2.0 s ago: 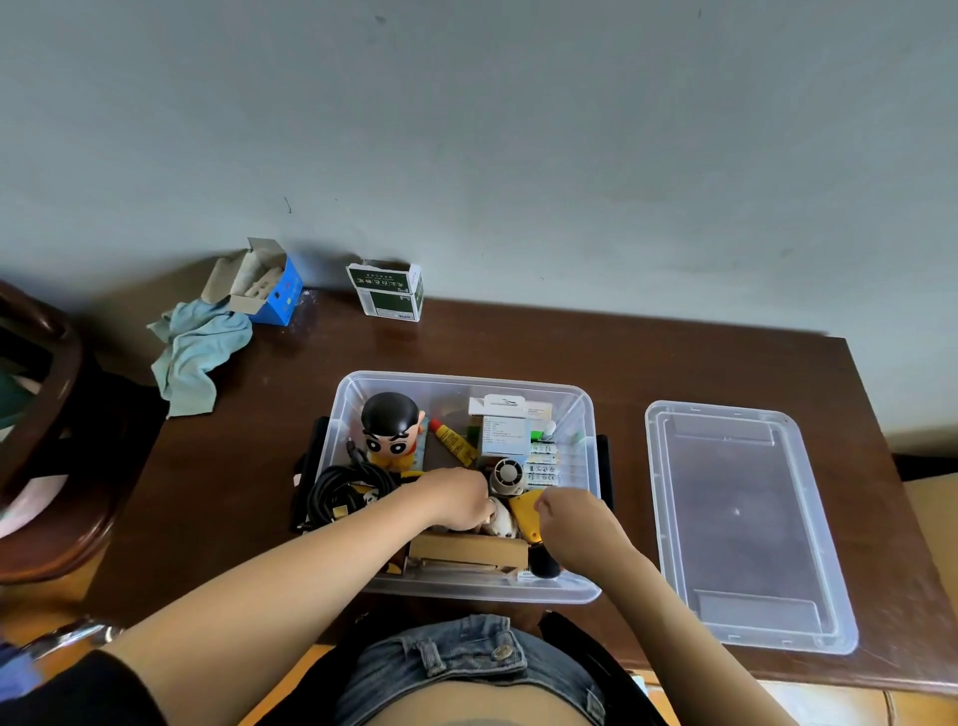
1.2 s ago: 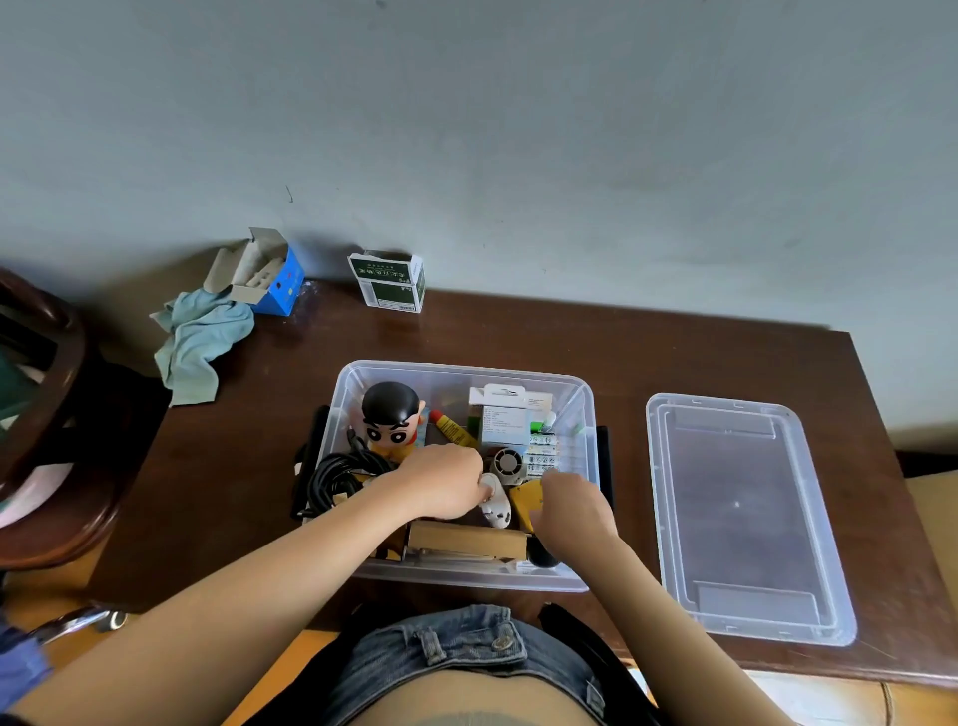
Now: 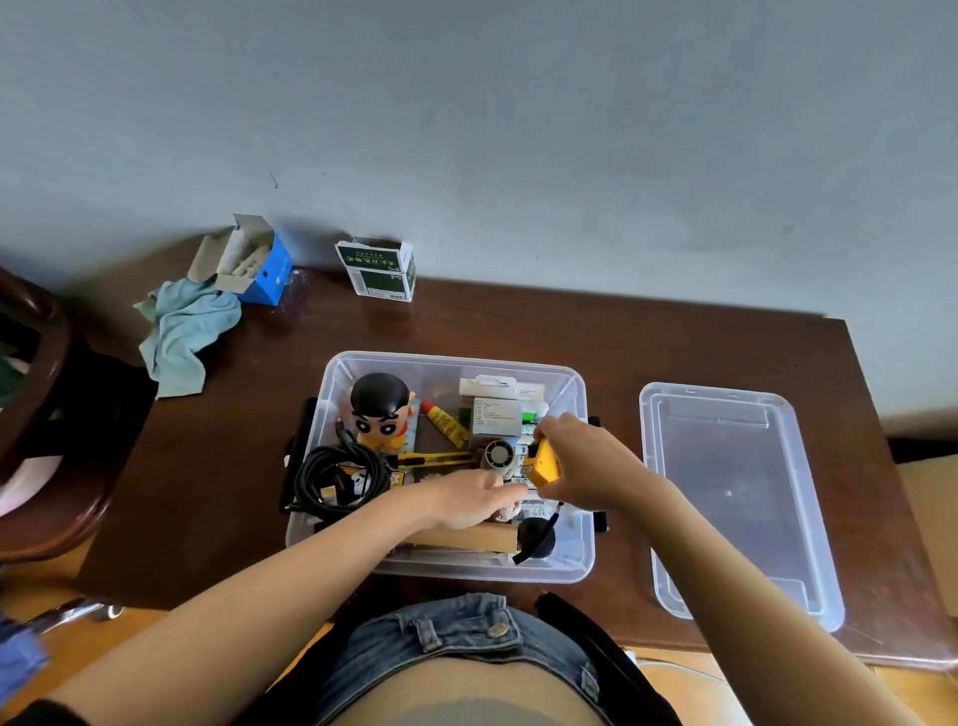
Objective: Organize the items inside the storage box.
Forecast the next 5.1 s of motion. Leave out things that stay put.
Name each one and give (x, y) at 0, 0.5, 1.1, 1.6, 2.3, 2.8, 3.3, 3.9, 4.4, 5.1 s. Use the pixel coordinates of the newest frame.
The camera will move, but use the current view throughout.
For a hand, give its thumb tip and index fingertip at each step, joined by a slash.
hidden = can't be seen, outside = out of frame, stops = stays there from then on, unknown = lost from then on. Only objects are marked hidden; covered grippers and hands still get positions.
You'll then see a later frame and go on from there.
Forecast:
yellow tape measure: (546, 463) (544, 465) (522, 483) (527, 468) (533, 448) stops
coiled white cable: (509, 501) (505, 501) (509, 502) (501, 494) (506, 493) (473, 489) (497, 493) (499, 488) (506, 491) (499, 494)
left hand: (526, 485)/(503, 514) (477, 506)/(482, 517) (522, 519)/(497, 521) (509, 522)/(490, 499) (493, 520)/(478, 512) (433, 466)/(443, 452) (497, 493)/(485, 499) (487, 499)/(491, 506) (489, 502)/(487, 510) (448, 491)/(470, 490)
right hand: (535, 488)/(536, 438) (535, 491)/(536, 440) (542, 484)/(533, 451) (541, 458)/(532, 420) (552, 470)/(548, 471) (495, 490)/(530, 495) (496, 505)/(514, 499) (500, 501)/(521, 525) (537, 499)/(529, 501) (548, 463)/(535, 451)

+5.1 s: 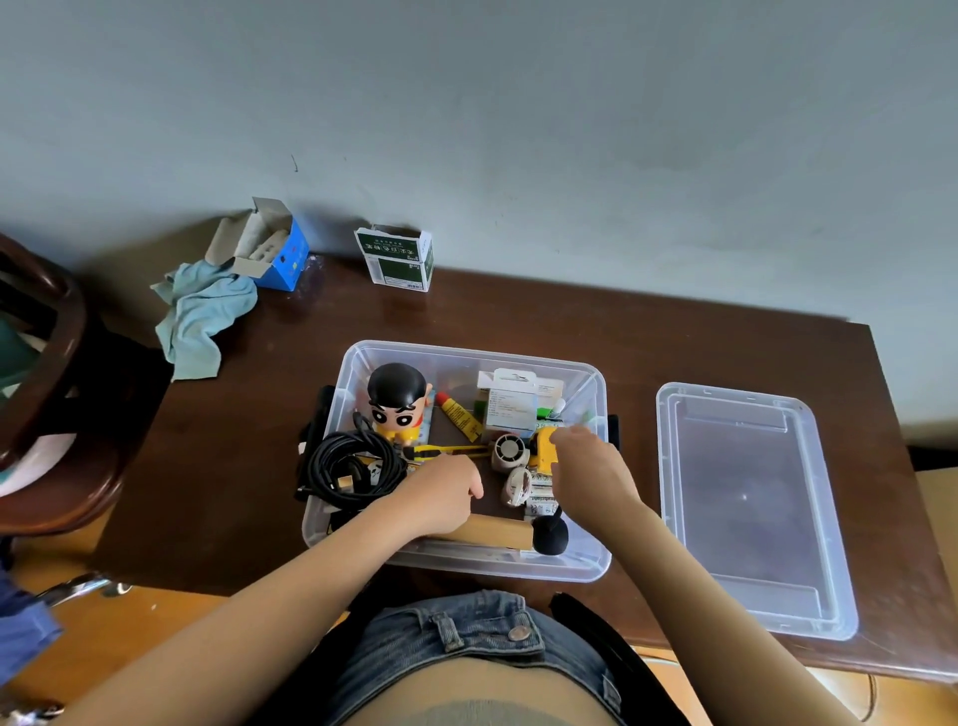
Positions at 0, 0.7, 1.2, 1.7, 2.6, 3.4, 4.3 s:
yellow tape measure: (548, 448) (549, 462) (517, 447) (494, 469) (492, 508) (497, 511) (515, 512)
left hand: (464, 485)/(485, 485) (455, 494)/(484, 506) (523, 475)/(521, 442) (494, 438)/(495, 436) (488, 510)/(496, 496) (473, 502)/(465, 498) (524, 515)/(501, 500)
right hand: (566, 461)/(553, 448) (554, 464)/(548, 426) (514, 444)/(510, 450) (502, 492)/(498, 447) (514, 468)/(533, 483) (514, 472)/(524, 494) (533, 478)/(522, 495)

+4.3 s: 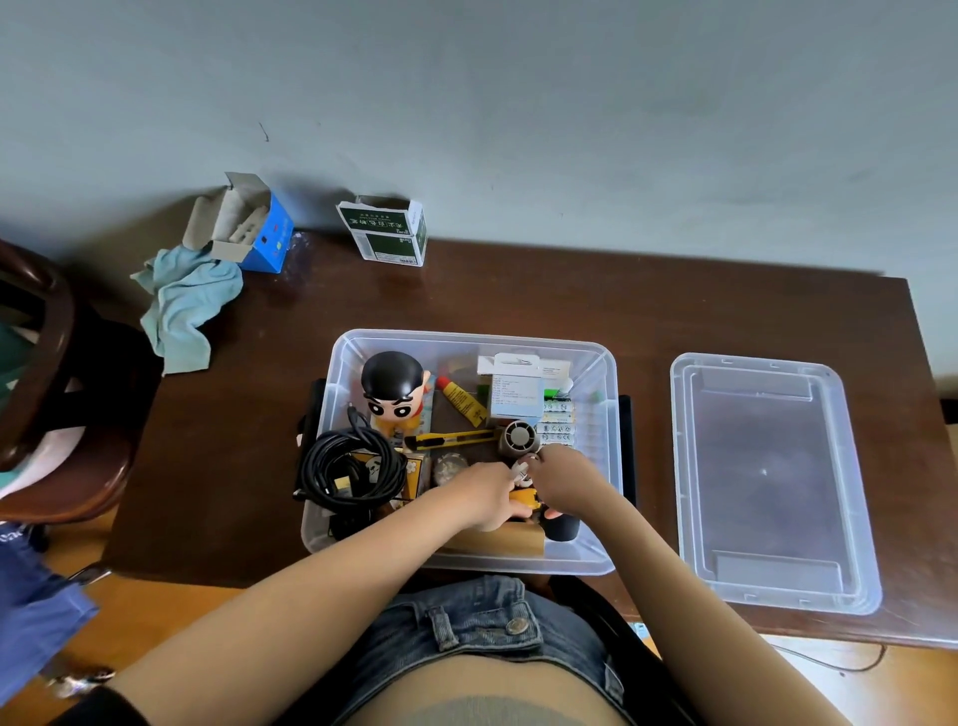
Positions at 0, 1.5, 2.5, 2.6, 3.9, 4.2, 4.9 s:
left hand: (531, 502)/(507, 485) (490, 494)/(471, 493) (505, 506)/(492, 489) (511, 503)/(497, 482) (514, 476)/(507, 489) (501, 481)/(495, 497) (421, 405)/(444, 388)
right hand: (539, 463)/(529, 482) (557, 469)/(553, 476) (545, 490)/(544, 493) (549, 489)/(541, 486) (548, 468)/(543, 467) (554, 473)/(542, 469) (514, 413)/(501, 403)

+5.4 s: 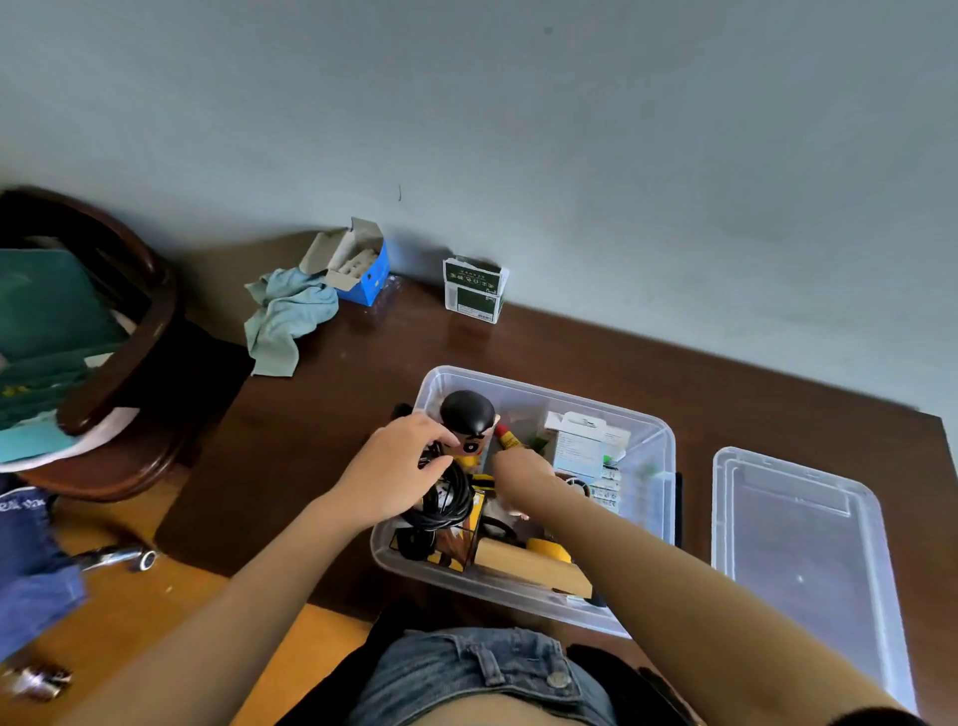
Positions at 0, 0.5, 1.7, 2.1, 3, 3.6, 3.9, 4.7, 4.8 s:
yellow and black utility knife: (484, 482) (513, 464) (405, 397) (421, 394) (568, 513) stops
yellow glue tube with red cap: (507, 437) (507, 437) hidden (504, 445) (616, 505) (598, 495) stops
coiled black cable: (440, 494) (440, 494) (440, 494) (440, 494) (440, 494) (438, 490) (442, 495) (476, 433) (487, 433)
left hand: (452, 453)/(464, 440) (442, 439)/(467, 412) (418, 417)/(436, 422) (438, 416)/(441, 425) (557, 446)/(570, 463) (431, 478)/(461, 439) (434, 473)/(448, 435) (463, 400)/(477, 368) (470, 402)/(476, 364)
right hand: (514, 488)/(507, 487) (497, 452)/(517, 463) (502, 459)/(499, 464) (493, 452)/(507, 467) (635, 486)/(625, 500) (512, 501)/(507, 509) (511, 506)/(507, 508) (509, 422)/(488, 453) (509, 437)/(499, 445)

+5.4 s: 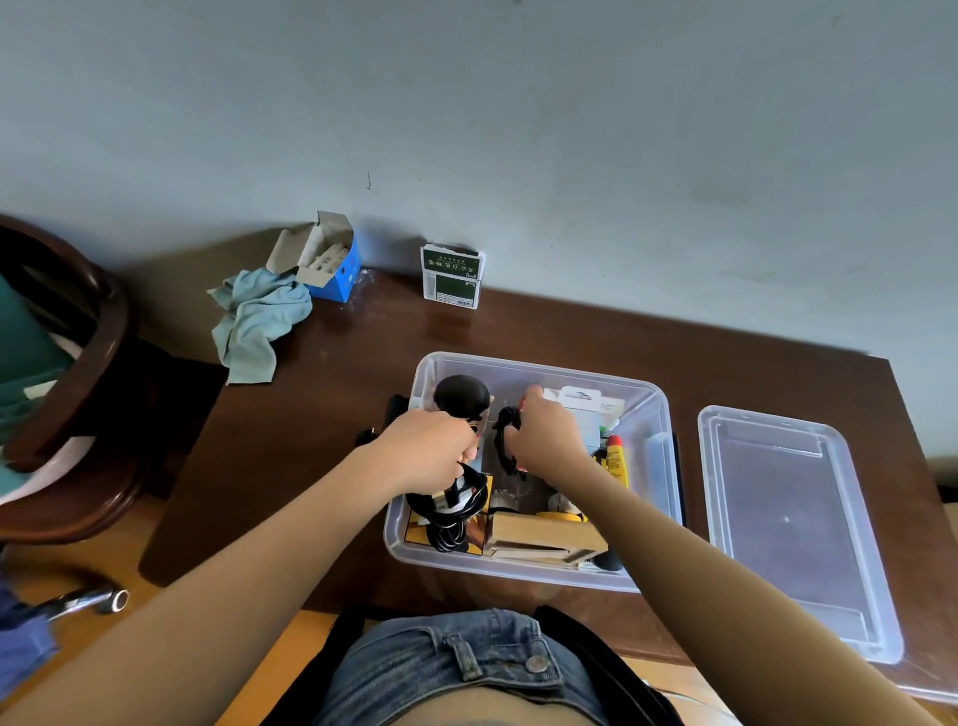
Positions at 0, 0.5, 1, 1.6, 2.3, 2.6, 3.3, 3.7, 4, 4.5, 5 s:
coiled black cable: (509, 442) (498, 435) (512, 440) (516, 428) (522, 410) stops
coiled black cable: (448, 498) (445, 495) (454, 484) (508, 419) (521, 444) (508, 434) (530, 424) (532, 430) (533, 430) (531, 429) (534, 420)
left hand: (458, 454)/(471, 454) (468, 482)/(474, 466) (479, 463)/(471, 456) (496, 397)/(501, 398) (495, 457)/(469, 483) (492, 451)/(480, 468) (498, 462)/(504, 473) (526, 453)/(514, 449) (522, 455)/(518, 451) (523, 459)/(532, 463) unknown
right hand: (516, 424)/(524, 410) (527, 421)/(520, 392) (533, 420)/(523, 416) (525, 429)/(515, 427) (531, 443)/(525, 457) (523, 432)/(524, 437) (536, 464)/(524, 470) (542, 453)/(530, 451) (546, 452)/(533, 438) (549, 452)/(531, 444) (527, 434)/(530, 451)

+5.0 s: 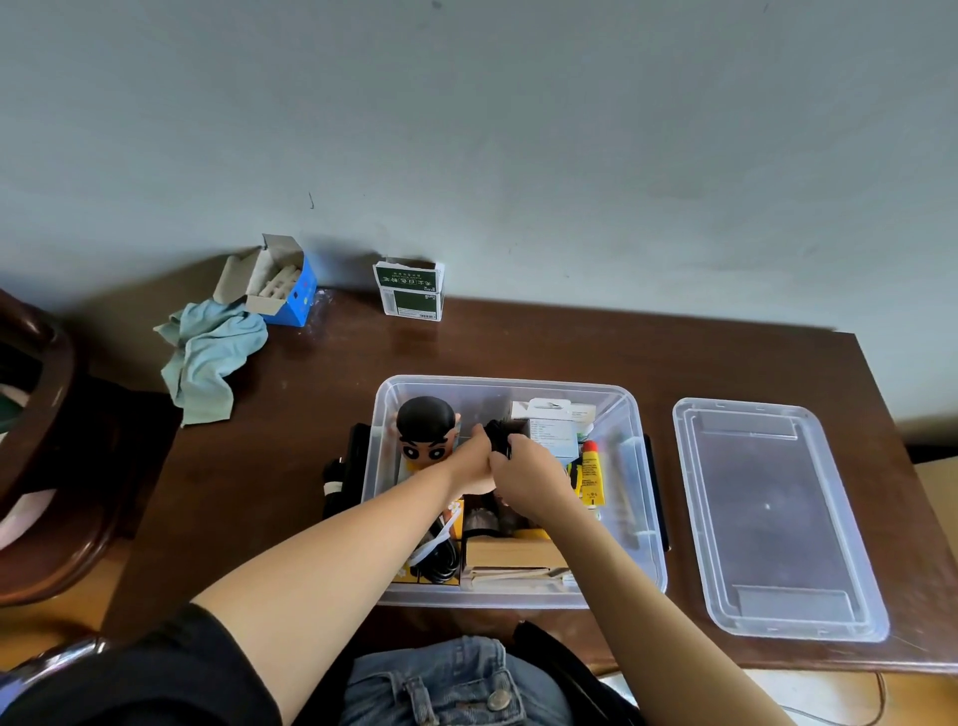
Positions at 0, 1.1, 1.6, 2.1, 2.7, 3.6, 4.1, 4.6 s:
coiled black cable: (500, 439) (506, 452) (500, 447) (484, 442) (474, 460) (466, 465) (466, 465) hidden
black cable bundle with white strap: (436, 546) (436, 546) (436, 546) (436, 546) (436, 546) (431, 519) (520, 471) (493, 467)
right hand: (496, 452)/(500, 469) (578, 446)/(563, 461) (525, 457)/(505, 462) (491, 429)/(472, 445) (472, 445)/(453, 451) (415, 542)/(435, 508) (512, 472)/(523, 471) (487, 473)/(487, 469)

